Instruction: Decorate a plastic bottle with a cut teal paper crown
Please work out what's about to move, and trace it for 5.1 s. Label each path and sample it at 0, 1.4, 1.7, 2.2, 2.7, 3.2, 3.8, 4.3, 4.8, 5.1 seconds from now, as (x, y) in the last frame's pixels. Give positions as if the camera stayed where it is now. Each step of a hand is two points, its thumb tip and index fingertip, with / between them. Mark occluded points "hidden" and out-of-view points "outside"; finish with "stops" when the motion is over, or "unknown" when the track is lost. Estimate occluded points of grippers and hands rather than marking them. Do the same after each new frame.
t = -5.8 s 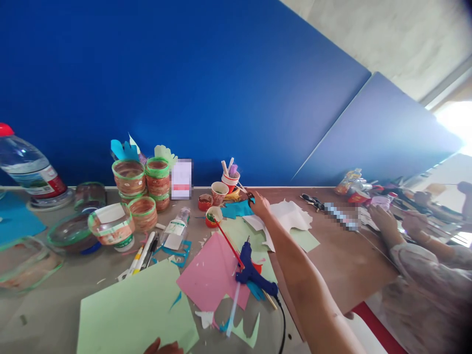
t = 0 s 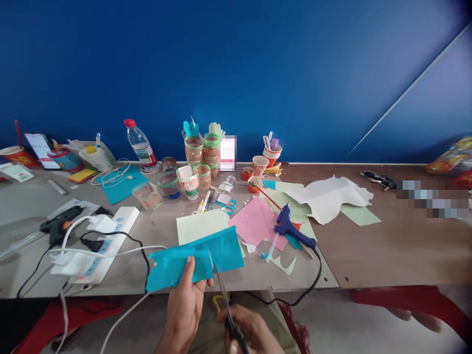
black-handled scissors: (228, 313) (243, 266) (251, 263) (249, 262) (260, 252) (249, 204) (243, 200) (239, 204) (245, 245) (236, 233)
teal paper piece: (195, 260) (204, 264) (213, 270) (224, 267) (234, 265) (226, 200) (227, 189) (213, 187) (224, 189) (225, 190)
left hand: (194, 255)/(193, 265) (217, 279)/(218, 267) (214, 273)/(212, 266) (224, 277)/(224, 288) (214, 267)/(211, 252) (216, 213)/(217, 203) (222, 194)/(219, 191) (213, 197)/(209, 194) (215, 192)/(212, 186) (216, 192)/(213, 187)
right hand: (226, 347)/(214, 323) (236, 270)/(237, 257) (241, 270)/(242, 260) (236, 274)/(238, 250) (248, 259)/(246, 249) (238, 206)/(242, 202) (233, 197)/(238, 196) (231, 203)/(229, 202) (240, 249)/(234, 253) (226, 233)/(226, 232)

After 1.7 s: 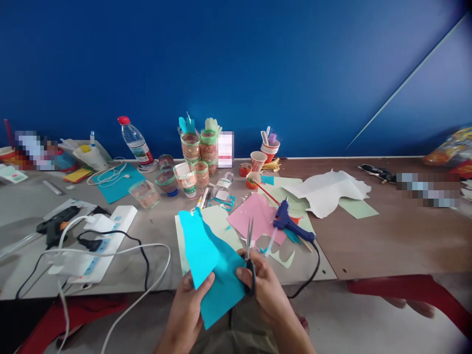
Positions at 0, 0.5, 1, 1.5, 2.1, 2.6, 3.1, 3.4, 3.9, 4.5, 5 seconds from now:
black-handled scissors: (249, 258) (247, 257) (258, 247) (247, 199) (241, 195) (237, 199) (244, 241) (235, 229) (228, 219) stops
teal paper piece: (212, 265) (223, 263) (233, 260) (224, 196) (225, 185) (211, 184) (222, 185) (223, 186) (223, 187) (220, 187) (219, 188)
left hand: (213, 269)/(211, 262) (223, 272)/(223, 283) (213, 262)/(211, 248) (214, 209)/(215, 199) (219, 191)/(217, 187) (210, 193)/(206, 190) (213, 189)/(210, 183) (214, 189)/(211, 183) (217, 208)/(215, 197) (216, 190)/(214, 192) (216, 189)/(215, 192)
right hand: (240, 265)/(241, 255) (235, 269)/(236, 245) (246, 255)/(245, 245) (236, 202)/(240, 197) (231, 193)/(236, 192) (228, 199)/(227, 198) (238, 244)/(233, 249) (225, 229)/(225, 229) (217, 219)/(221, 222) stops

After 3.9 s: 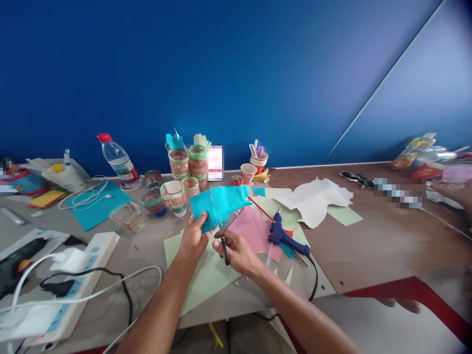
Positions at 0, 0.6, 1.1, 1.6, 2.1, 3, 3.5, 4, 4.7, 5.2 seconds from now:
black-handled scissors: (223, 241) (221, 239) (221, 240) (220, 240) (221, 240) (242, 223) (238, 225) (249, 216) (234, 208) (231, 212)
teal paper piece: (215, 206) (212, 206) (211, 207) (203, 209) (203, 210) (217, 215) (214, 231) (221, 217) stops
left hand: (210, 229)/(207, 216) (209, 210)/(206, 211) (209, 209)/(207, 212) (210, 208)/(208, 209) (209, 209)/(207, 209) (220, 215)/(220, 213) (211, 216)/(209, 212) (212, 215)/(210, 214) (207, 211)/(212, 211) (213, 214)/(219, 215)
right hand: (211, 243)/(215, 245) (210, 244)/(213, 242) (210, 245)/(213, 243) (210, 244)/(213, 244) (209, 244)/(215, 248) (230, 227)/(233, 216) (229, 233)/(228, 222) (240, 217)/(241, 210) (221, 208)/(224, 204) (220, 215)/(225, 204)

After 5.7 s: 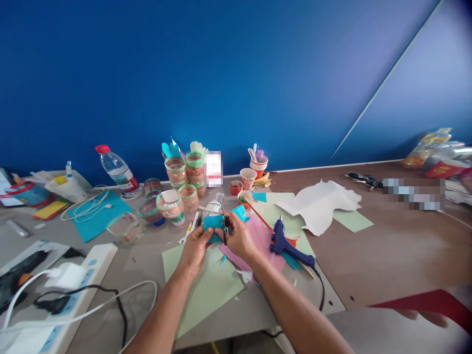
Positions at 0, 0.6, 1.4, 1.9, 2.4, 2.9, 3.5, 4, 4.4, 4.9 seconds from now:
black-handled scissors: (225, 224) (231, 221) (226, 224) (227, 223) (219, 244) (215, 245) (215, 243) (215, 241) stops
teal paper piece: (214, 227) (215, 229) (209, 224) (195, 219) (184, 216) (183, 215) (189, 217) (198, 219) stops
left hand: (216, 227)/(217, 228) (216, 229)/(217, 232) (210, 227)/(208, 233) (198, 219)/(195, 222) (186, 218)/(184, 225) (184, 218)/(183, 224) (191, 218)/(189, 225) (201, 221)/(197, 228) (202, 221)/(198, 228) (199, 219)/(193, 228)
right hand: (217, 229)/(219, 215) (221, 225)/(223, 213) (217, 232)/(219, 217) (218, 231)/(217, 224) (227, 246)/(210, 256) (224, 252)/(207, 262) (222, 247)/(205, 255) (220, 245)/(203, 250) (219, 239)/(206, 249) (214, 243)/(209, 253)

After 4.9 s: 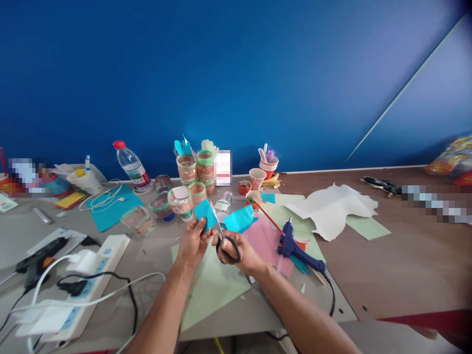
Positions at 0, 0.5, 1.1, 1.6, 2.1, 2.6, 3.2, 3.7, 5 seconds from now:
black-handled scissors: (223, 237) (231, 229) (229, 233) (228, 235) (227, 239) (226, 241) (228, 238) (230, 235) (237, 224)
teal paper piece: (206, 215) (205, 215) (204, 215) (203, 215) (200, 215) (196, 213) (201, 215) (203, 215) (213, 218)
left hand: (209, 216)/(202, 224) (208, 218)/(205, 222) (206, 218)/(202, 223) (205, 217)/(202, 223) (200, 215)/(199, 223) (196, 212)/(199, 228) (201, 214)/(203, 227) (202, 214)/(204, 226) (212, 218)/(211, 227)
right hand: (224, 240)/(217, 250) (233, 230)/(224, 239) (233, 236)/(220, 247) (233, 240)/(220, 250) (231, 243)/(218, 253) (233, 249)/(218, 259) (233, 242)/(220, 253) (236, 238)/(222, 251) (241, 218)/(228, 230)

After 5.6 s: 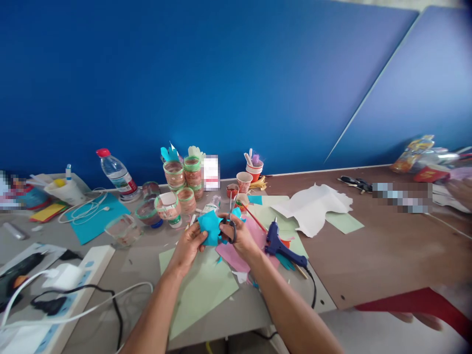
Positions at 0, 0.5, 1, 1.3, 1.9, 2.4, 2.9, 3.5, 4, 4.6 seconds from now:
right hand: (221, 225)/(221, 216) (221, 228)/(223, 219) (231, 219)/(234, 210) (222, 226)/(226, 208) (222, 223)/(224, 218) (216, 231)/(219, 220) (213, 232)/(217, 219) (221, 231)/(222, 218) (219, 229)/(221, 220) (217, 229)/(218, 221)

